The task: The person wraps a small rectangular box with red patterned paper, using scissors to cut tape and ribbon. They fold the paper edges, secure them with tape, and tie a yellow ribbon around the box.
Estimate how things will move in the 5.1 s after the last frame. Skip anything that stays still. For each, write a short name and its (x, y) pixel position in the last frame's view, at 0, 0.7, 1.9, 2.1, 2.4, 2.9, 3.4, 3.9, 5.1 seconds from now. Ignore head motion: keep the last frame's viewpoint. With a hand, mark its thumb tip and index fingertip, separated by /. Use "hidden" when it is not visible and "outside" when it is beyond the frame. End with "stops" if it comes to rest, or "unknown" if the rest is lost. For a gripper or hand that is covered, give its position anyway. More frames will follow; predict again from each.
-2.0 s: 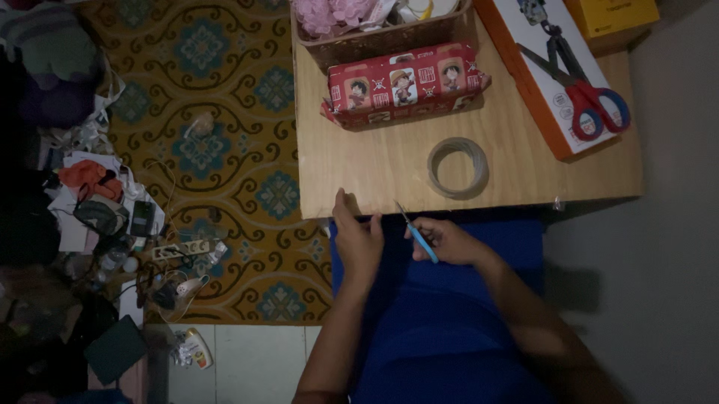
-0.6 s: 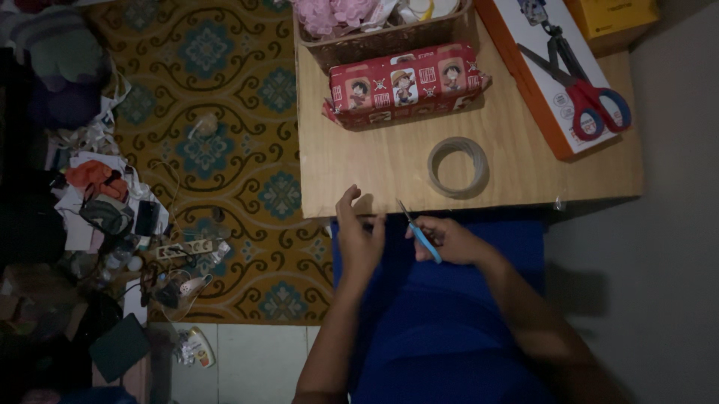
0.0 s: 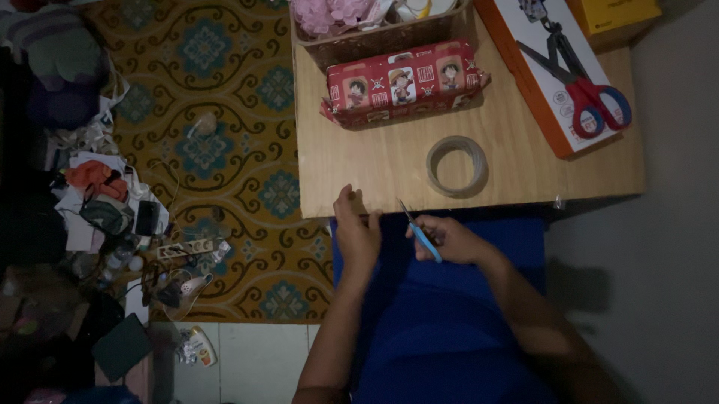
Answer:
small blue-handled scissors: (419, 233) (419, 233) (463, 197) (459, 196) (450, 189) (451, 192) (456, 211) (422, 227) (417, 227)
left hand: (376, 213)/(348, 187) (378, 212)/(350, 201) (418, 172)/(413, 140) (416, 167)/(413, 141) (414, 173)/(406, 146) (404, 184)/(385, 152) (399, 179)/(381, 157) (396, 183)/(378, 163) (394, 185)/(373, 166)
right hand: (415, 258)/(408, 238) (416, 261)/(408, 240) (445, 199)/(459, 167) (443, 198)/(453, 169) (450, 197)/(452, 167) (456, 199)/(452, 170) (437, 225)/(445, 196) (418, 239)/(412, 238) (408, 243)/(407, 231)

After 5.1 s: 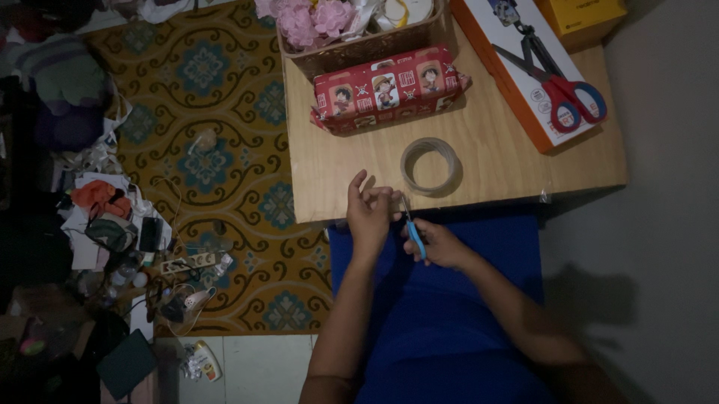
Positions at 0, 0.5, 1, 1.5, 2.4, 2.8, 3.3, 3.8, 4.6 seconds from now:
small blue-handled scissors: (412, 230) (412, 231) (412, 231) (412, 232) (415, 246) (452, 209) (434, 189) (428, 189) (420, 178)
left hand: (386, 189)/(365, 172) (385, 190)/(364, 173) (386, 191)/(365, 173) (386, 190)/(364, 174) (384, 189)/(365, 173) (393, 192)/(381, 173) (402, 193)/(392, 183) (399, 191)/(376, 165) (385, 187)/(358, 164)
right hand: (404, 246)/(403, 235) (403, 248)/(403, 235) (403, 249)/(404, 237) (403, 248)/(405, 237) (407, 262)/(405, 251) (434, 216)/(440, 188) (426, 205)/(428, 162) (434, 198)/(428, 166) (416, 191)/(426, 155)

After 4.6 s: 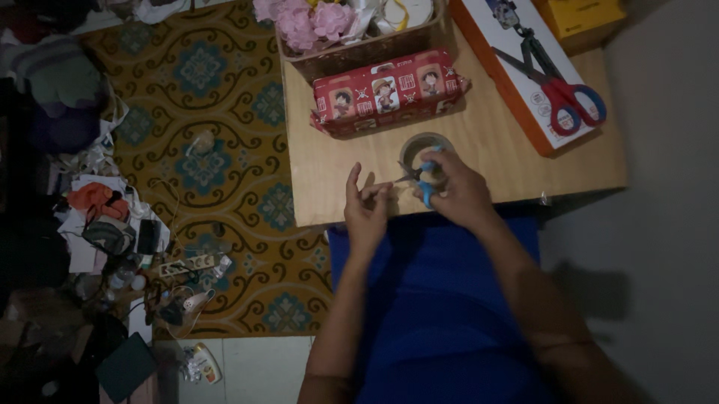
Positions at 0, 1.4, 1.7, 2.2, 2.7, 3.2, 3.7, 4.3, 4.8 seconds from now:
small blue-handled scissors: (419, 180) (407, 223) stops
right hand: (416, 193)/(425, 156) (400, 241)/(400, 238) (400, 243)/(402, 238) (394, 240)/(399, 237) stops

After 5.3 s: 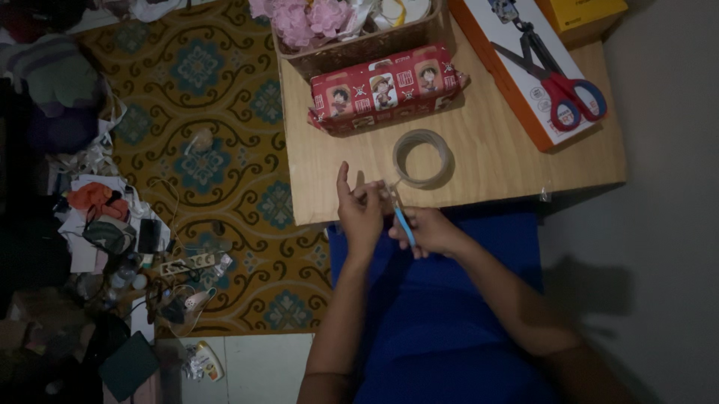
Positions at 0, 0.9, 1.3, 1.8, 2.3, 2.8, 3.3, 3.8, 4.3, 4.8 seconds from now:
small blue-handled scissors: (402, 219) (474, 150) (461, 158) (449, 161) (468, 157) stops
short strip of clear tape: hidden hidden hidden hidden hidden (379, 189) (390, 214) (391, 210) (408, 209) (424, 218)
left hand: (372, 185)/(343, 165) (374, 186)/(349, 161) (377, 186)/(353, 160) (376, 185)/(352, 158) (375, 185)/(349, 158) (371, 189)/(347, 161) (388, 214)/(365, 179) (388, 210)/(351, 180) (405, 219)/(370, 182) (419, 217)/(394, 175)
right hand: (391, 233)/(398, 233) (468, 175)/(496, 149) (469, 182)/(483, 168) (451, 171)/(456, 155) (389, 186)/(381, 175) (403, 183)/(406, 175) (410, 178)/(407, 174) (411, 183)/(393, 162) (412, 213)/(417, 177) (435, 222)/(442, 212)

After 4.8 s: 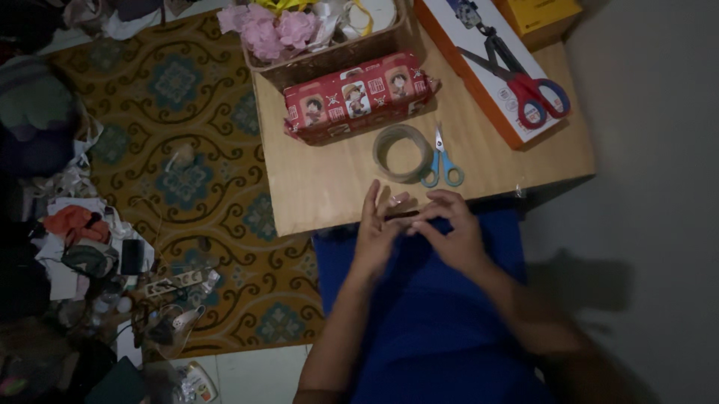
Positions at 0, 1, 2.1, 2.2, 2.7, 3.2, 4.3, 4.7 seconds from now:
short strip of clear tape: (407, 221) (409, 208) (539, 203) (537, 191) (545, 181) (518, 184) (512, 188) (527, 170)
left hand: (402, 221)/(375, 181) (405, 231)/(398, 192) (475, 213)/(465, 184) (494, 219)/(494, 197) (522, 184)/(519, 183) (505, 179)/(508, 179) (508, 187)/(509, 178) (425, 199)/(417, 186)
right hand: (417, 225)/(423, 215) (418, 219)/(425, 167) (543, 204)/(561, 196) (542, 196)/(562, 178) (554, 178)/(572, 160) (522, 181)/(540, 157) (519, 189)/(519, 184) (527, 172)/(536, 164)

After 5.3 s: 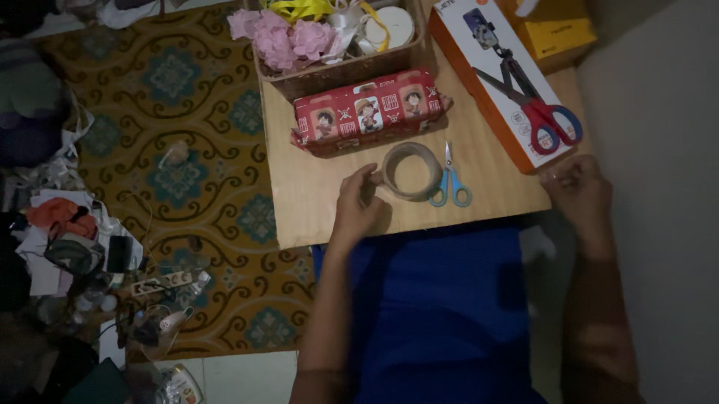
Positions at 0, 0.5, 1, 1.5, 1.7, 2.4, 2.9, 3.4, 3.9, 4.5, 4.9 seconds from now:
small blue-handled scissors: (449, 180) (449, 180) (449, 180) (449, 180) (449, 180) (449, 180) (449, 180) hidden hidden (470, 183) (492, 183)
roll of clear tape: (412, 172) (413, 169) (410, 167) (416, 168) (418, 171) (419, 174) (421, 170) (426, 172) (432, 174) (426, 172) (426, 172)
left hand: (375, 199)/(371, 167) (383, 188)/(376, 170) (378, 185)/(375, 173) (392, 196)/(389, 189) (401, 199)/(395, 192) (396, 207)/(392, 199) (396, 217)/(391, 206) (380, 213)/(371, 199) (383, 220)/(369, 203) stops
right hand: (544, 172)/(561, 165) (556, 160)/(555, 157) (575, 163)/(577, 157) (556, 169)/(554, 167) (476, 192)/(475, 181) (419, 206)/(416, 181) (410, 201)/(416, 175) (422, 205)/(420, 175) (433, 200)/(435, 164) (470, 198)/(482, 173) (492, 203)/(501, 176)

